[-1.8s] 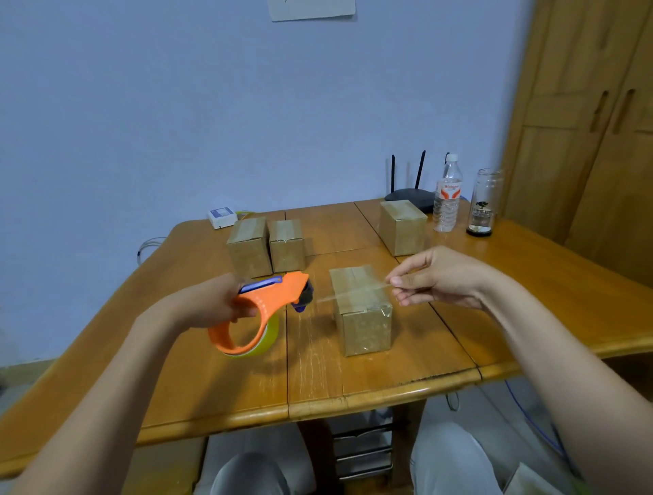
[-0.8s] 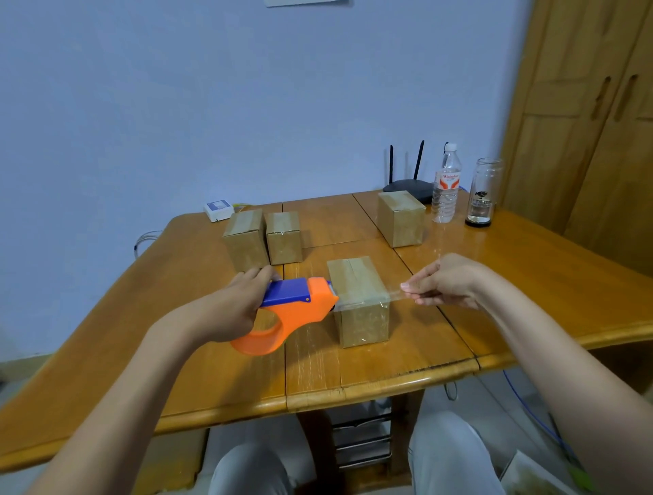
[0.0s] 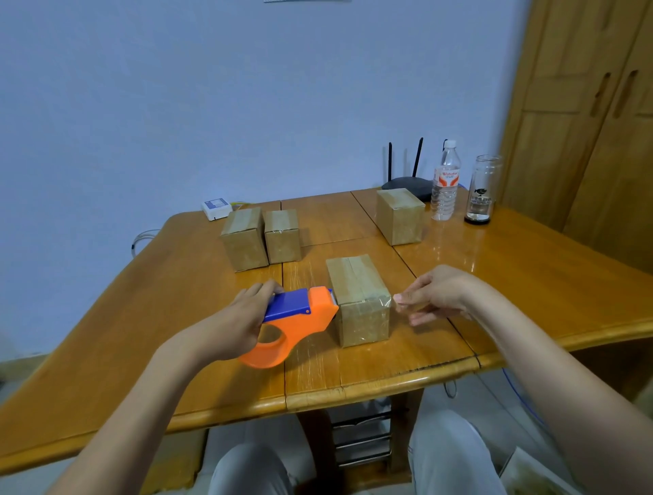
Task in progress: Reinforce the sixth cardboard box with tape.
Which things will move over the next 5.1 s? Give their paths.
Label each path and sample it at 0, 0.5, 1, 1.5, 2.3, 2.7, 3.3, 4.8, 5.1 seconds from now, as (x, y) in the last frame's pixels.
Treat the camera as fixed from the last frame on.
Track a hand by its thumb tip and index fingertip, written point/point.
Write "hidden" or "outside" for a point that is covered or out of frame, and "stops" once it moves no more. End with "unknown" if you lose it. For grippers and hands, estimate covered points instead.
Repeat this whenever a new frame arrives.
orange tape dispenser with yellow tape roll: (286, 324) (287, 324) (265, 324) (264, 329) (239, 317) (259, 328) stops
left hand: (264, 323)/(282, 292) (267, 324)/(288, 293) (242, 322)/(267, 299) (233, 314)/(269, 298) (217, 296)/(238, 298) (250, 332)/(248, 310) (340, 297)/(336, 296) (321, 333)/(331, 298) (334, 303)/(325, 299)
right hand: (391, 300)/(399, 302) (336, 333)/(337, 280) (335, 329)/(337, 279) (336, 327)/(337, 277) (336, 318)/(336, 280) (371, 257)/(358, 257) (386, 284)/(384, 299) (352, 288)/(371, 280) (352, 287)/(370, 278)

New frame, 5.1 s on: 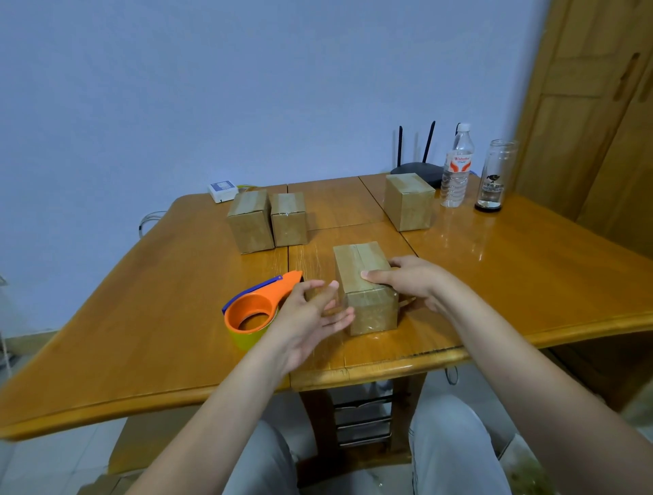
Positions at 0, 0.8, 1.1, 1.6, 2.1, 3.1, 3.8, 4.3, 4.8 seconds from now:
left hand: (341, 285)/(332, 281) (344, 301)/(337, 293) (342, 306)/(335, 296) (347, 309)/(340, 301) (337, 298)/(332, 288) (351, 302)/(347, 285) (350, 296)/(346, 280) (329, 288)/(346, 282) (355, 297)/(344, 289)
right hand: (359, 270)/(377, 262) (396, 289)/(393, 292) (399, 298)/(394, 293) (397, 314)/(395, 305) (396, 304)/(397, 296) (379, 303)/(380, 281) (384, 297)/(381, 278) (394, 295)/(376, 279) (382, 292)/(379, 282)

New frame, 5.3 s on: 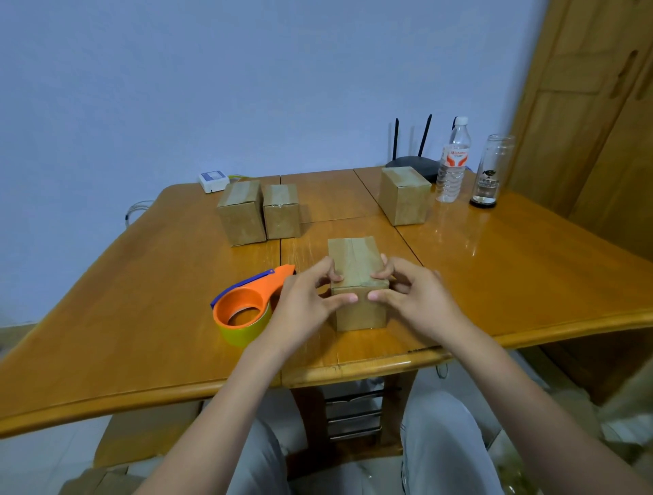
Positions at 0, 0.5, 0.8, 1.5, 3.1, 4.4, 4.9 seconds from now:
orange tape dispenser with yellow tape roll: (249, 304) (249, 304) (249, 304) (249, 304) (249, 304) (260, 281) (252, 283)
small brown cardboard box: (358, 284) (360, 283) (361, 286) (370, 283) (358, 275) (359, 264) (359, 264)
left hand: (356, 292)/(337, 283) (348, 287)/(338, 286) (337, 282)/(340, 286) (370, 278)/(345, 293) (350, 262)/(341, 276) (246, 278)/(256, 285) unknown
right hand: (369, 293)/(376, 281) (377, 289)/(374, 283) (383, 286)/(373, 274) (369, 273)/(379, 259) (368, 257)/(373, 253) (290, 222)/(305, 227) (298, 242)/(310, 244)

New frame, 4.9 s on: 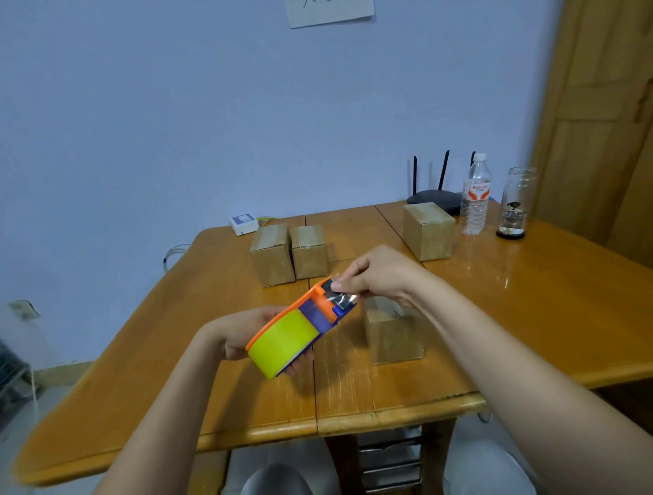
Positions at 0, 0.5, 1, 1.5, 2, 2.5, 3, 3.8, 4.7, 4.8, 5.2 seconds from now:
orange tape dispenser with yellow tape roll: (287, 327) (279, 331) (276, 326) (305, 328) (318, 331) (320, 337) (322, 337) (302, 344) (317, 338) (300, 319) (290, 343)
right hand: (330, 286)/(341, 288) (379, 259)/(387, 262) (420, 286)/(409, 290) (434, 298)/(430, 287) (445, 311)/(445, 314) (435, 324)/(437, 327) (365, 330)/(368, 287) (363, 338)/(366, 290) (368, 338)/(368, 292) (369, 337)/(368, 292) (379, 310)/(368, 301)

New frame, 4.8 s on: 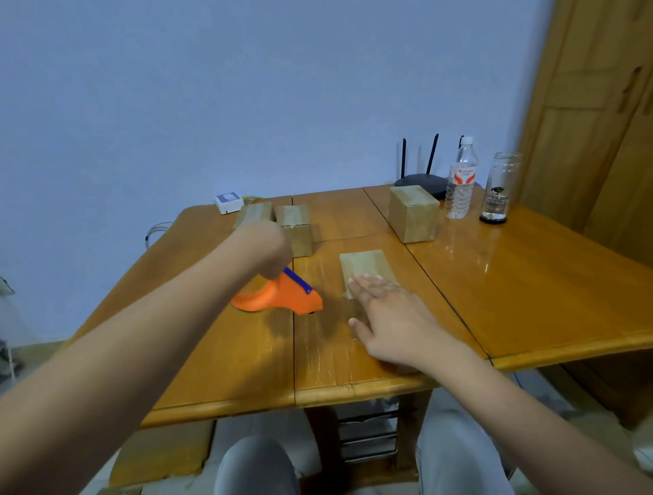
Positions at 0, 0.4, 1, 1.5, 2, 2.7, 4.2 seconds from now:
orange tape dispenser with yellow tape roll: (278, 293) (269, 319) (262, 321) stops
small brown cardboard box: (367, 281) (367, 281) (367, 281) (367, 281) (367, 281) (367, 281) (374, 292)
left hand: (266, 257)/(262, 266) (251, 315)/(258, 308) (336, 276)/(336, 271) (342, 297)/(336, 292) (339, 289)/(329, 280) (332, 300)/(322, 283) (347, 308)/(351, 281)
right hand: (348, 313)/(349, 271) (358, 288)/(349, 279) (391, 280)/(393, 285) (399, 296)/(394, 293) (404, 298)/(396, 292) (408, 301)/(405, 289) (398, 306)/(385, 279)

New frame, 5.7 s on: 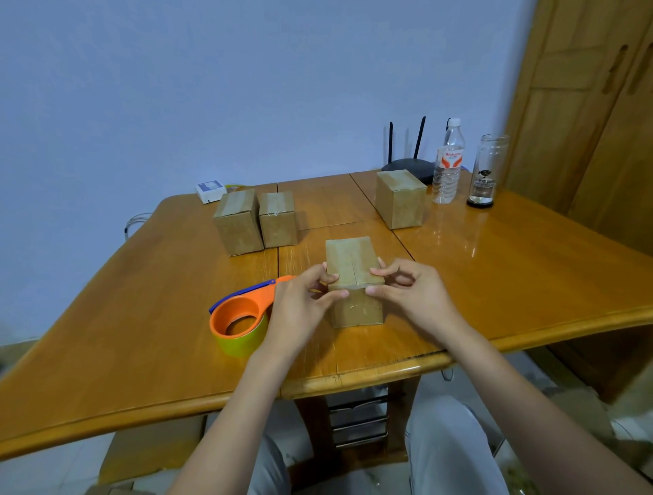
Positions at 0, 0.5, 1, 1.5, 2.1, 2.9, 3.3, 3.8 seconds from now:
left hand: (346, 289)/(335, 280) (335, 286)/(338, 281) (348, 291)/(334, 286) (348, 296)/(334, 284) (340, 287)/(339, 280) (347, 285)/(336, 273) (349, 272)/(337, 289) (322, 277)/(334, 296)
right hand: (367, 293)/(372, 278) (388, 282)/(371, 273) (368, 289)/(371, 280) (366, 293)/(374, 281) (374, 291)/(371, 279) (361, 272)/(367, 272) (372, 266)/(370, 274) (381, 265)/(380, 292)

